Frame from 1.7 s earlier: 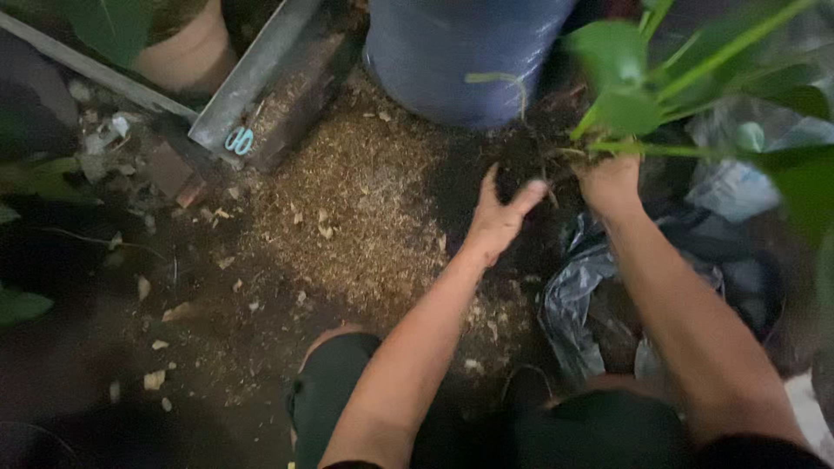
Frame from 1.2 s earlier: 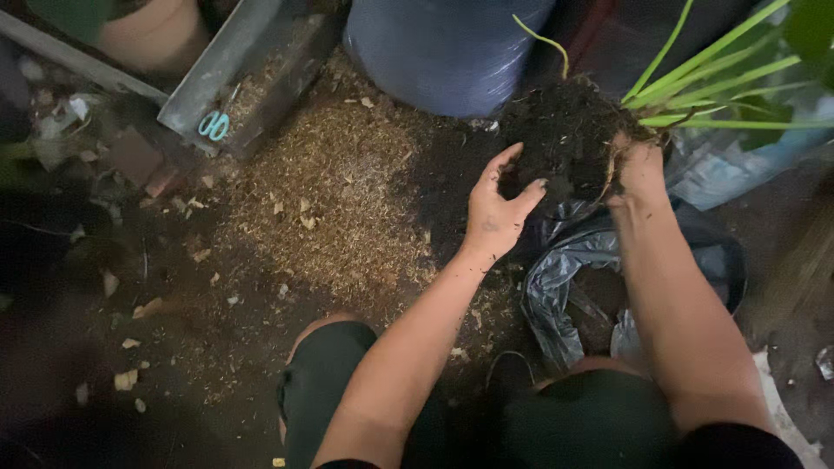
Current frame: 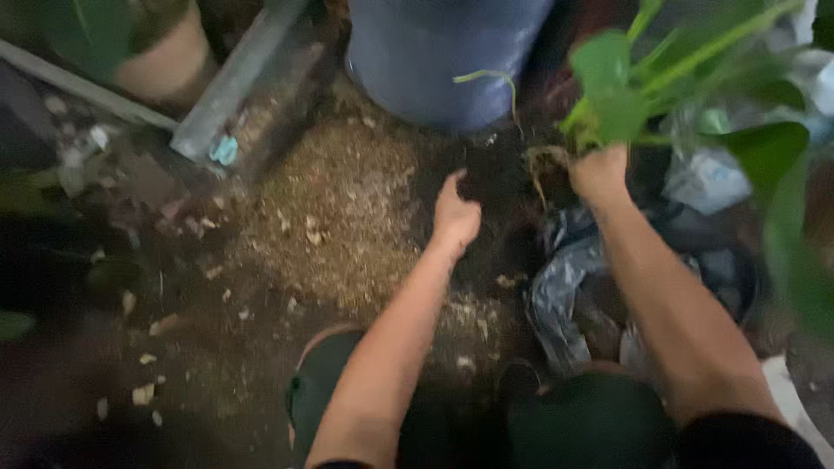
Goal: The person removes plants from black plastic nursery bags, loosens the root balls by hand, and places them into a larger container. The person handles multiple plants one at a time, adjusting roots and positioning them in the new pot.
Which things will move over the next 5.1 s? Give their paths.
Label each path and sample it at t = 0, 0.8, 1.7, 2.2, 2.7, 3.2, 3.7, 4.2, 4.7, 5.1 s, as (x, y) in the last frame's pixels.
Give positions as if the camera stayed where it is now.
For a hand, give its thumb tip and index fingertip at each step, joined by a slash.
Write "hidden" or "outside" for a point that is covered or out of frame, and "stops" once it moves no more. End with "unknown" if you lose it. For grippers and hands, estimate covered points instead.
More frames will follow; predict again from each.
green leafy plant with bare root ball: (586, 128) (587, 110) (617, 82) (547, 134) (566, 133) (555, 153) (547, 142) (531, 175) (523, 180) (517, 172)
left hand: (472, 209)/(465, 175) (461, 179)/(446, 165) (457, 173)/(446, 173) (505, 168)/(455, 122) (412, 184)/(433, 205) (434, 152)/(449, 158) (423, 202)/(497, 205) (476, 150)/(474, 144) (515, 213)/(515, 192) (532, 235)/(525, 175)
right hand: (551, 152)/(573, 115) (544, 136)/(573, 94) (600, 134)/(610, 94) (526, 150)/(541, 112) (554, 171)/(573, 119) (549, 180)/(548, 142) (530, 178)/(551, 127) (517, 208)/(531, 159) (516, 204)/(517, 180) (509, 203)/(524, 151)

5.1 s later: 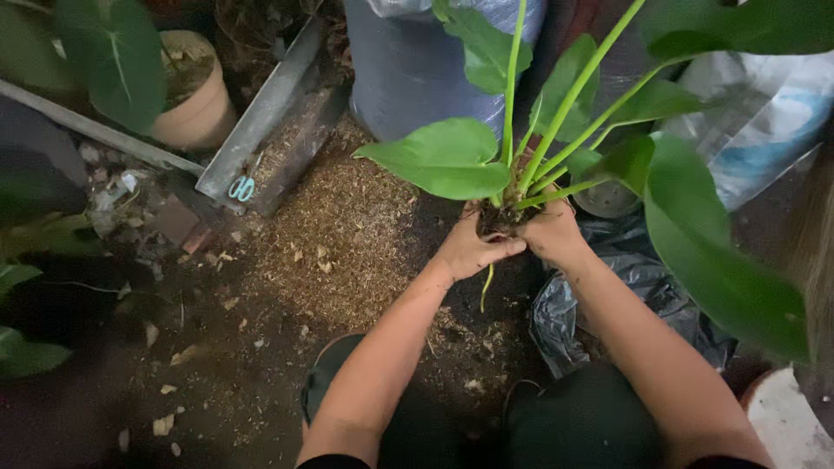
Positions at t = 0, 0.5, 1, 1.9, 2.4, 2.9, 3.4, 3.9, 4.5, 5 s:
green leafy plant with bare root ball: (511, 195) (498, 189) (502, 177) (467, 188) (432, 199) (457, 211) (456, 206) (464, 211) (478, 201) (519, 197)
left hand: (528, 254)/(519, 198) (502, 207)/(481, 183) (486, 210)/(477, 180) (472, 225)/(448, 200) (428, 233)/(427, 229) (448, 242)/(438, 223) (452, 232)/(443, 213) (461, 250)/(466, 237) (485, 212)/(481, 194) (520, 212)/(514, 184)
right hand: (505, 224)/(516, 175) (504, 220)/(508, 185) (520, 188)/(515, 168) (491, 192)/(492, 180) (570, 172)/(573, 173) (505, 174)/(477, 182) (525, 173)/(504, 183) (497, 221)/(506, 189) (489, 226)/(503, 184) (511, 226)/(517, 189)

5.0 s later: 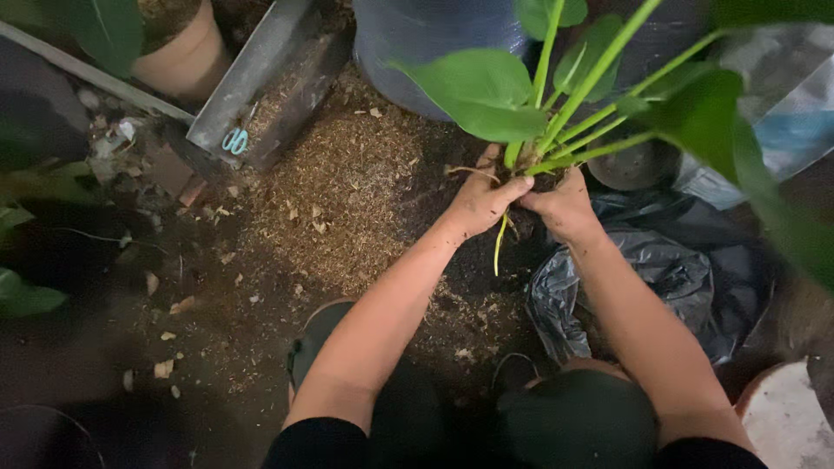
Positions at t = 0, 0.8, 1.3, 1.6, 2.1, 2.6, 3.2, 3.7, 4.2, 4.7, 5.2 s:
green leafy plant with bare root ball: (528, 163) (541, 170) (558, 154) (541, 182) (502, 191) (499, 185) (495, 183) (524, 155) (501, 154) (486, 147) (477, 160)
left hand: (527, 179)/(524, 148) (505, 166)/(476, 141) (465, 239)/(465, 249) (423, 162)/(433, 176) (495, 174)/(501, 170) (503, 174)/(512, 167) (502, 177)/(507, 169) (463, 158)/(487, 135) (451, 170)/(452, 148) (471, 170)/(461, 150) (470, 184)/(458, 159)
right hand: (517, 194)/(526, 154) (535, 199)/(545, 161) (551, 177)/(565, 146) (537, 212)/(550, 169) (503, 219)/(514, 177) (500, 218)/(534, 163) (495, 213)/(501, 167) (513, 188)/(535, 148) (501, 183)/(539, 140) (480, 189)/(519, 138) (469, 188)/(503, 148)

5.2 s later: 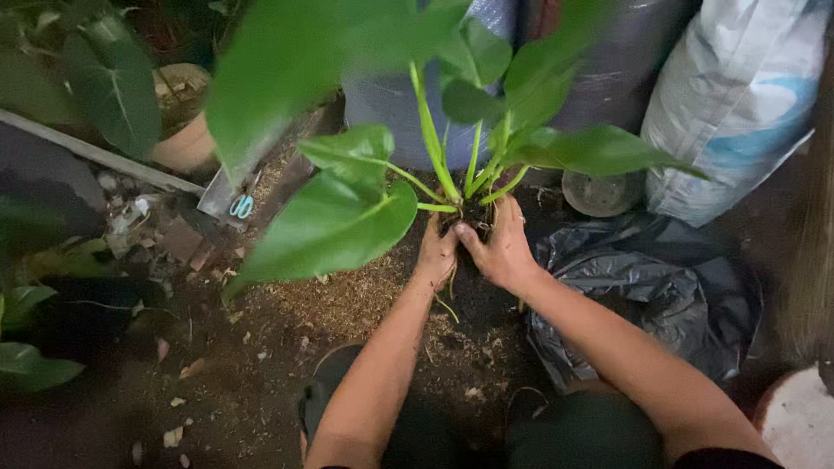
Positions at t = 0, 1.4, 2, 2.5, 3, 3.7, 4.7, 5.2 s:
green leafy plant with bare root ball: (465, 202) (376, 219) (426, 222) (431, 228) (427, 218) (426, 249) (369, 243) (407, 269)
small green leaf with stalk: hidden hidden (496, 109) (517, 117) (533, 129) (546, 173) (677, 232) (730, 236)
left hand: (461, 224)/(449, 203) (411, 240)/(407, 221) (450, 236)/(433, 208) (439, 245)/(424, 221) (459, 249)/(445, 225) (446, 278)/(430, 265) (398, 269)/(392, 241) (458, 237)/(434, 210)
right hand: (460, 229)/(486, 190) (403, 301)/(431, 221) (467, 215)/(459, 204) (464, 194)/(463, 198) (469, 194)/(469, 195) (475, 250)/(465, 244) (645, 269)/(631, 249) (618, 271)/(651, 229)

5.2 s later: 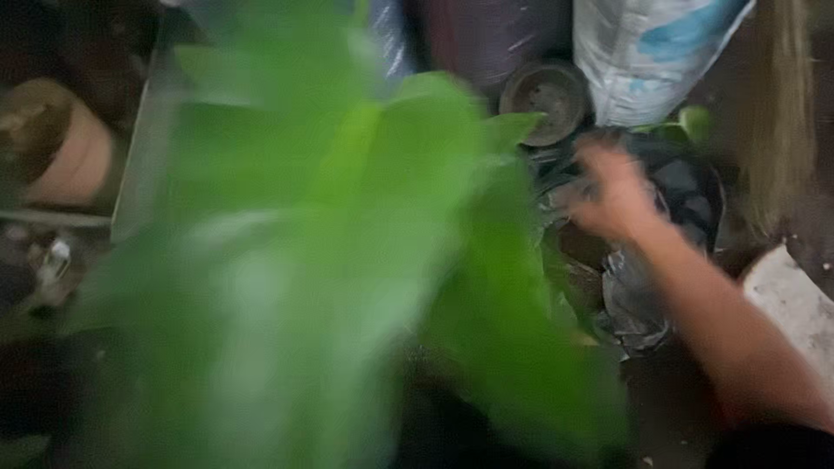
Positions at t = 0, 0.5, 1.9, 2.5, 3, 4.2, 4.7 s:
green leafy plant with bare root ball: (365, 248) (439, 182) (401, 166) (399, 177) (571, 191) (705, 247) (711, 251)
worn white and orange plastic tray: (795, 313) (795, 313) (744, 283) (688, 243) (677, 237) stops
left hand: (407, 201)/(378, 177) (446, 209)/(421, 179) (425, 197)/(395, 172) (431, 204)/(388, 180) (580, 214)/(555, 176) (688, 272)/(658, 234) (702, 293)/(666, 228)
right hand: (580, 194)/(606, 141) (431, 238)/(434, 192) (740, 436)/(748, 427) (757, 346)/(778, 346) (597, 247)/(633, 191) (674, 283)/(686, 262) (704, 297)/(714, 279)

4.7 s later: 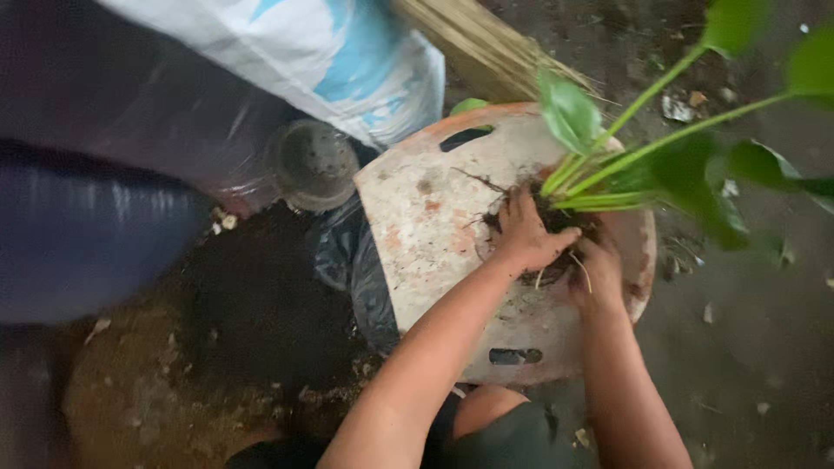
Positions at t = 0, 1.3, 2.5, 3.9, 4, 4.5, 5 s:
green leafy plant with bare root ball: (560, 195) hidden hidden (523, 254) stops
yellow-leafed plant in black nursery bag: hidden outside outside (210, 276) (213, 275) (165, 349) (168, 341)
left hand: (574, 235)/(520, 184) outside outside (163, 312)/(184, 280) (178, 307)/(199, 277) (164, 338)/(173, 306) (181, 330)/(190, 297)
right hand: (579, 235)/(582, 210) (361, 228)/(341, 197) (244, 388)/(248, 347) (240, 184)/(224, 203) (230, 187)/(233, 207) (210, 292)/(215, 267) (216, 278)/(252, 260)

